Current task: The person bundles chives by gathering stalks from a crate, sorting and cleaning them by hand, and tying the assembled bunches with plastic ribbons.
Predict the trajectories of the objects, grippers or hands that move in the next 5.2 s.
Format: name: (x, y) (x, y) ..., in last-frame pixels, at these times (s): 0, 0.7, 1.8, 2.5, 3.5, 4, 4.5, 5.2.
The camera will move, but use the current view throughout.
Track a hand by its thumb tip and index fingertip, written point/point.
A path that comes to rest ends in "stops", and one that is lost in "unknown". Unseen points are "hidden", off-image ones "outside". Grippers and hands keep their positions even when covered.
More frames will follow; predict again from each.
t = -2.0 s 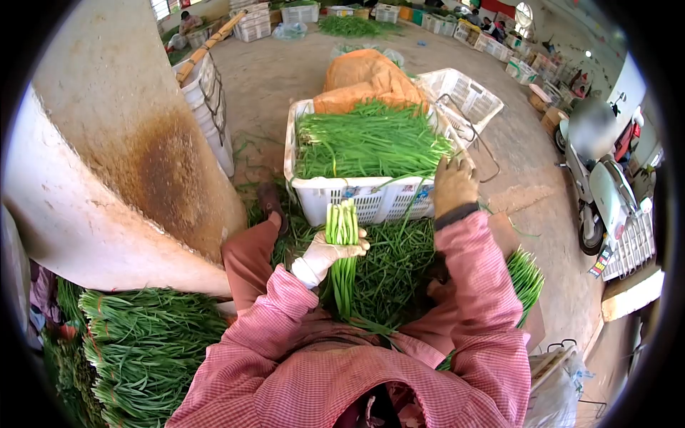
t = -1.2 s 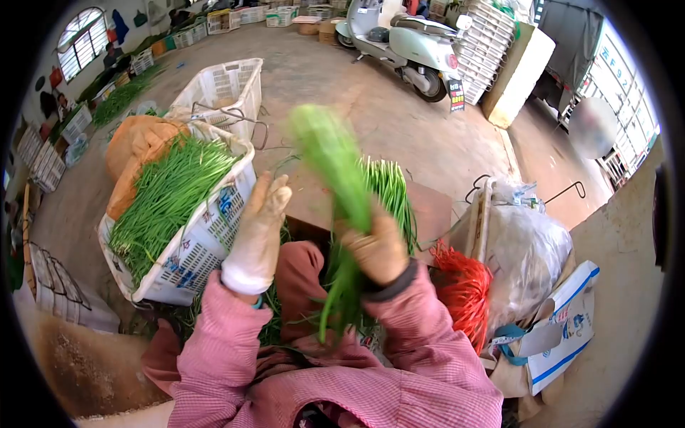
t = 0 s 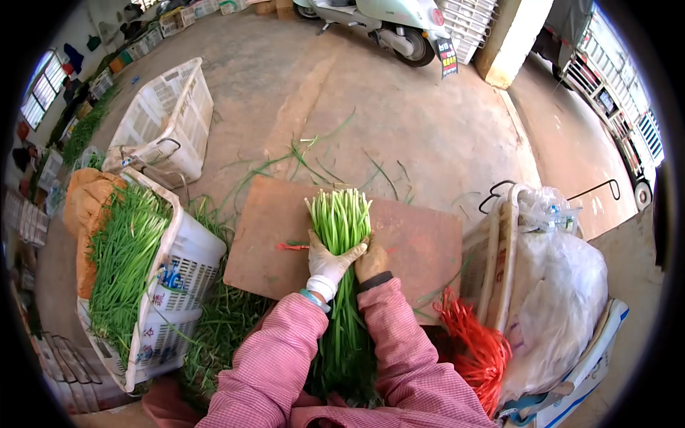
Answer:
large bundle of green chives: (345, 278) (355, 292) (350, 286) (350, 286) (350, 286) (351, 287) (348, 298) (346, 301)
red plastic ribbon: (292, 247) (292, 247) (396, 228) (409, 235) (385, 233) (374, 236) (302, 246) (311, 250)
left hand: (362, 249)/(311, 230) (339, 251)/(292, 244) (294, 237)/(293, 233) (295, 240)/(294, 235) (300, 243)/(298, 241) (302, 244)/(302, 242) (309, 246)/(310, 245) (316, 254)/(315, 250)
right hand: (364, 237)/(372, 232) (421, 266)/(420, 260) (396, 236)/(394, 235) (408, 225)/(399, 226) (388, 237)/(380, 237) (380, 247)/(370, 240) (314, 268)/(309, 265) (317, 251)/(317, 249)

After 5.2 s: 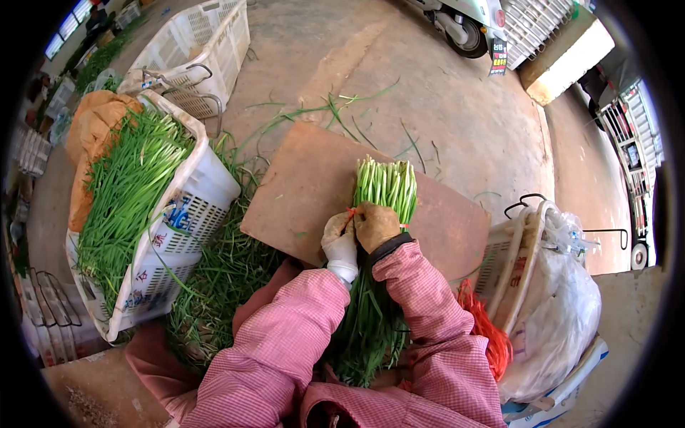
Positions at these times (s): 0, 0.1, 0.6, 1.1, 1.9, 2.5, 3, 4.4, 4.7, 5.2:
large bundle of green chives: (369, 273) (367, 273) (377, 264) (360, 263) (374, 265) (412, 297) (449, 281) (383, 226) (386, 220) (397, 218)
red plastic ribbon: (354, 213) (355, 214) (389, 224) (358, 234) (391, 227) (389, 252) (372, 254) (328, 243) (324, 241) (330, 241)
single long chive stalk: hidden hidden hidden hidden hidden hidden hidden (351, 168) (351, 168) (367, 171)
left hand: (350, 218)/(349, 213) (349, 218)/(350, 212) (365, 221)/(365, 217) (398, 247)/(397, 245) (354, 219)/(350, 216) (375, 266)/(402, 263) (367, 259)/(408, 256) (318, 233)/(320, 198) (320, 237)/(319, 212) (329, 263)/(311, 195)
right hand: (358, 215)/(358, 213) (358, 216)/(358, 213) (396, 239)/(424, 214) (356, 257)/(398, 227) (425, 239)/(415, 236) (408, 238)/(402, 239) (387, 225)/(397, 222) (335, 257)/(328, 265) (333, 215)/(327, 228) (334, 199)/(353, 200)

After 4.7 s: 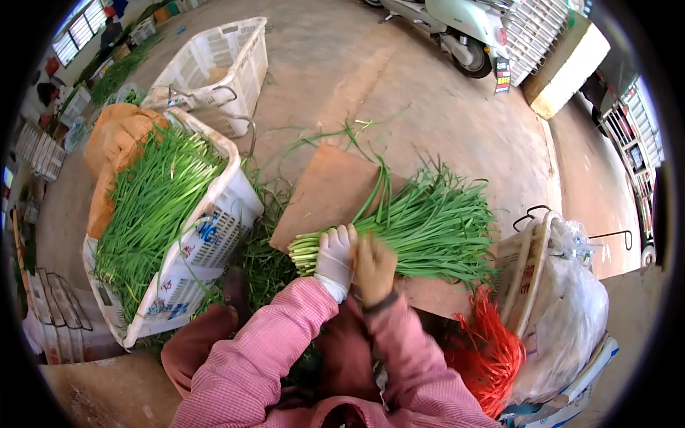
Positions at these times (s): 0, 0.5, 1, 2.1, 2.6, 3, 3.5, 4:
large bundle of green chives: (405, 235) (415, 233) (422, 242) (411, 252) (390, 232) (381, 222) (376, 234) (376, 228)
red plastic ribbon: (354, 251) (358, 253) (361, 263) (360, 262) (324, 250) (324, 255) (326, 257) (328, 260)
single long chive stalk: (377, 187) (388, 190) (398, 190) (544, 245) (503, 283) (459, 239) stops
left hand: (346, 250)/(345, 228) (356, 273)/(342, 211) (353, 280)/(346, 236) (349, 283)/(342, 237) (321, 271)/(309, 227) (316, 279)/(306, 233) stops
right hand: (362, 229)/(357, 240) (359, 216)/(375, 217) (363, 225)/(368, 229) (594, 289)/(592, 279) (500, 270)/(494, 268) (374, 256)/(368, 220) (352, 323)/(351, 318) (355, 256)/(354, 250)

